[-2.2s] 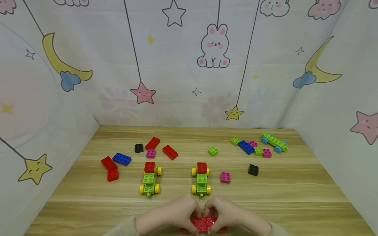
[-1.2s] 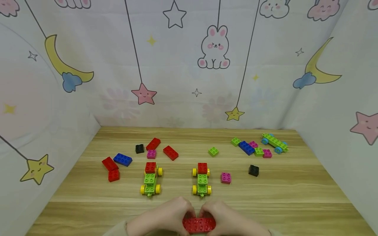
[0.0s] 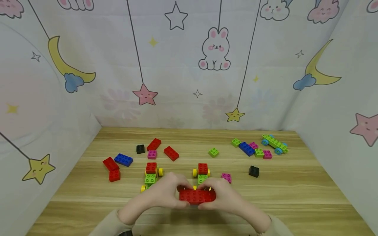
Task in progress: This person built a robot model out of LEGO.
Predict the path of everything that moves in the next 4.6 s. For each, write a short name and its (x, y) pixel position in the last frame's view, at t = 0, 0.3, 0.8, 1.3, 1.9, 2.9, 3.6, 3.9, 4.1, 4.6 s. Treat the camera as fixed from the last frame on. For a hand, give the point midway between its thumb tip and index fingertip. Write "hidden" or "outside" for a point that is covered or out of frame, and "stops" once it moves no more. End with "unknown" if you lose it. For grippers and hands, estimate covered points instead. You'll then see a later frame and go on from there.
long red and blue brick assembly: (197, 197) (195, 190) (193, 181) (193, 175) (192, 171) (193, 168) (192, 169) stops
green car base with yellow wheels and red brick: (151, 180) (151, 180) (151, 180) (151, 180) (151, 180) (151, 180) (151, 180) (151, 181) (152, 181) (158, 187)
left hand: (189, 196) (187, 189) (185, 180) (186, 174) (185, 172) (157, 161) (154, 165) (154, 165) (154, 166) (161, 173)
right hand: (194, 198) (191, 190) (189, 183) (189, 177) (187, 173) (188, 168) (187, 169) stops

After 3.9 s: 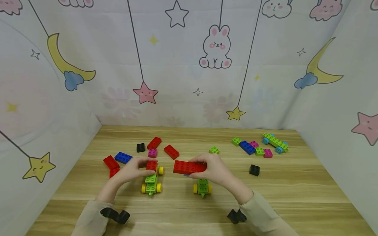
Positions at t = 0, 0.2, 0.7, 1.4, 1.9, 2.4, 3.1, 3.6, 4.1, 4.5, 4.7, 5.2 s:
long red and blue brick assembly: (192, 168) (192, 169) (192, 171) (190, 177) (188, 181) (187, 183) stops
green car base with yellow wheels and red brick: (151, 180) (152, 180) (159, 186) (170, 200) (172, 202) stops
left hand: (154, 164) (154, 165) (161, 172) (172, 186) (175, 189) (175, 190) (174, 189) (175, 189) (173, 181) stops
right hand: (186, 168) (186, 169) (186, 171) (185, 177) (183, 181) (182, 183) stops

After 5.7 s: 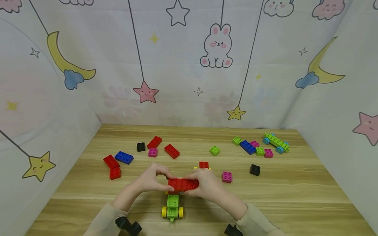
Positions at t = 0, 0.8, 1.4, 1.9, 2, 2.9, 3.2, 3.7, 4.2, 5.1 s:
left hand: (172, 183) (172, 183) (172, 183) (173, 181) (173, 181) (187, 170) (191, 176) (194, 182) stops
right hand: (181, 184) (181, 185) (181, 185) (182, 185) (183, 185) (198, 164) (202, 161) (201, 163) (199, 165) (199, 165)

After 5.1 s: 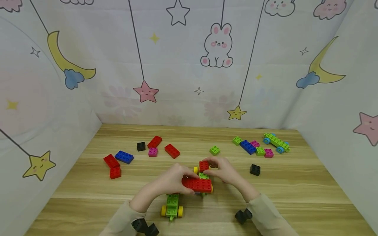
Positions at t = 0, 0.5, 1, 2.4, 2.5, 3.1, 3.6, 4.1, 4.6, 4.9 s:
long red and blue brick assembly: (191, 186) (191, 180) (191, 175) stops
green car base with yellow wheels and red brick: (172, 201) (173, 198) (175, 194) (176, 192) stops
green car base with yellow wheels and red brick: (204, 178) (206, 184) (206, 187) stops
left hand: (194, 185) (193, 180) (192, 174) (195, 173) stops
right hand: (199, 165) (201, 168) (201, 171) (201, 176) (201, 176) (201, 177) (202, 171) stops

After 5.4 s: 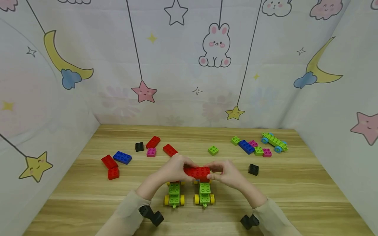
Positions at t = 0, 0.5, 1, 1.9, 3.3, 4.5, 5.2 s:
left hand: (194, 173) (194, 173) (194, 173) (193, 173) (194, 174) (194, 174) (178, 173)

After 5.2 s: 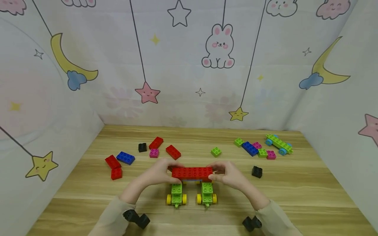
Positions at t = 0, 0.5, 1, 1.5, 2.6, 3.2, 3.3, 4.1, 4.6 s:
left hand: (181, 174) (181, 172) (183, 171) (183, 170) (141, 137) (137, 135) (138, 136) (143, 143) (144, 145)
right hand: (204, 171) (204, 168) (203, 169) (196, 169) stops

